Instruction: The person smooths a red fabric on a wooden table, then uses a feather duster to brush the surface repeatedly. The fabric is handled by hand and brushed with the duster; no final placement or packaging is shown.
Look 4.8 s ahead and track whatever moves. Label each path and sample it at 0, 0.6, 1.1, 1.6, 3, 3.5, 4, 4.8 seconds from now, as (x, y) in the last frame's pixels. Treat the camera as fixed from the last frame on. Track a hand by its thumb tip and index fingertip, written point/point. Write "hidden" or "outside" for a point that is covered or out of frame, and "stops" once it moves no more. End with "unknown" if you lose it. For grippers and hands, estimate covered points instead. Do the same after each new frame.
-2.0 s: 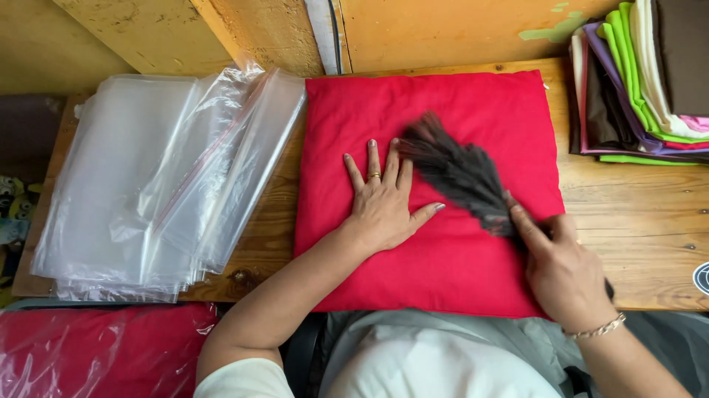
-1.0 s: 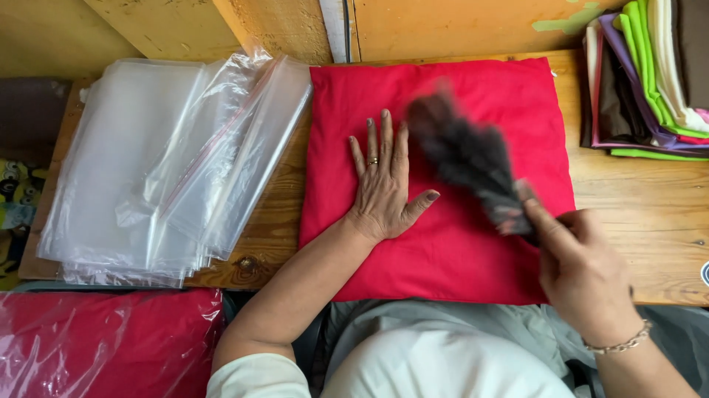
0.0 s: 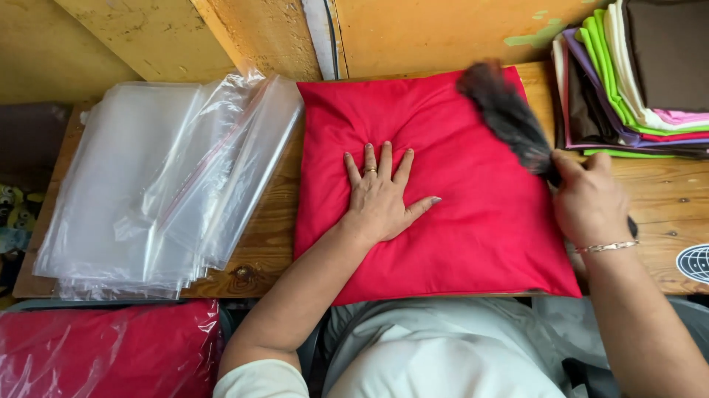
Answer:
red fabric cushion: (430, 186) (426, 186) (434, 189) (467, 82) (451, 182) stops
dark feather duster: (532, 144) (558, 136) (548, 140) (548, 140) (617, 204) (534, 119) (462, 106) (524, 138)
left hand: (437, 198)/(409, 148) (421, 185)/(401, 150) (385, 162)/(346, 125) (375, 133)/(367, 125) (432, 226)/(411, 195) (441, 200)/(424, 150) (438, 202)/(424, 155) (405, 158)/(379, 128)
right hand: (559, 180)/(553, 154) (595, 189)/(587, 166) (484, 160)/(522, 157) (556, 85)/(586, 84) (635, 203)/(649, 172) (574, 162)/(570, 135) (518, 129)/(504, 116) (567, 187)/(561, 153)

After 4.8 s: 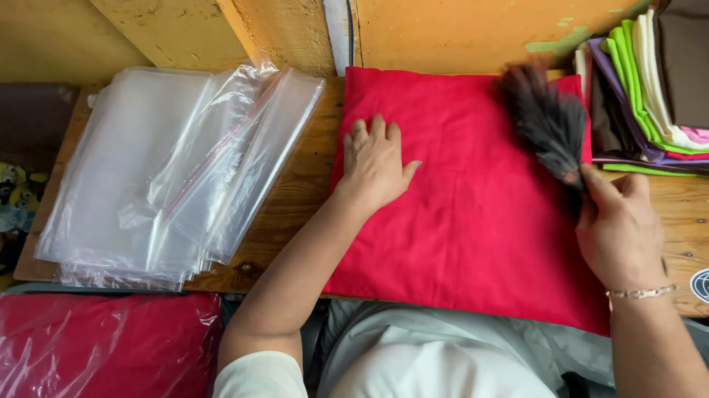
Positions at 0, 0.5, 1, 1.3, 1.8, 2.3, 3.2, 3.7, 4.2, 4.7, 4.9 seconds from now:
red fabric cushion: (468, 193) (474, 197) (473, 195) (472, 192) (472, 192) (472, 192) (468, 189) (469, 194) (465, 192) (468, 185) (470, 154)
dark feather duster: (563, 155) (557, 154) (560, 143) (525, 151) (564, 145) (549, 139) (461, 153) (467, 170) (524, 169) (528, 103) (491, 72)
left hand: (421, 163)/(397, 129) (447, 171)/(407, 147) (445, 166)/(418, 121) (440, 162)/(416, 107) (440, 162)/(427, 121) (440, 163)/(409, 119) (436, 160)/(401, 127) (435, 161)/(407, 112) (410, 134)/(388, 103) (380, 143)/(362, 144) (395, 181)/(361, 154)
right hand: (588, 203)/(584, 168) (566, 204)/(560, 174) (579, 196)/(570, 161) (563, 203)/(551, 173) (593, 192)/(586, 166) (588, 185)/(577, 157) (520, 196)/(503, 162) (528, 210)/(513, 178) (535, 223)/(580, 186) (571, 143)/(570, 106) (527, 105)/(519, 57)

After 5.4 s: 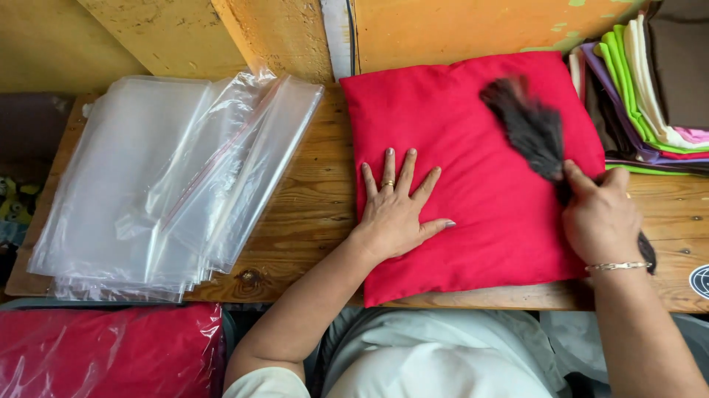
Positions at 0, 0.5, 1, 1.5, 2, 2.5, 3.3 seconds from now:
red fabric cushion: (474, 177) (436, 203) (444, 203) (444, 203) (449, 172) stops
dark feather duster: (547, 155) (492, 198) (532, 143) (529, 138) (525, 146) (536, 160) (530, 172)
left hand: (452, 221)/(435, 166) (395, 227)/(384, 200) (439, 216)/(416, 159) (434, 214)/(411, 160) (456, 180)/(429, 130) (455, 186)/(426, 135) (450, 178)/(417, 130)
right hand: (571, 195)/(563, 165) (532, 238)/(514, 202) (556, 182)/(544, 152) (542, 171)/(555, 142) (530, 196)/(538, 161) (551, 208)/(544, 177) (554, 224)/(549, 190)

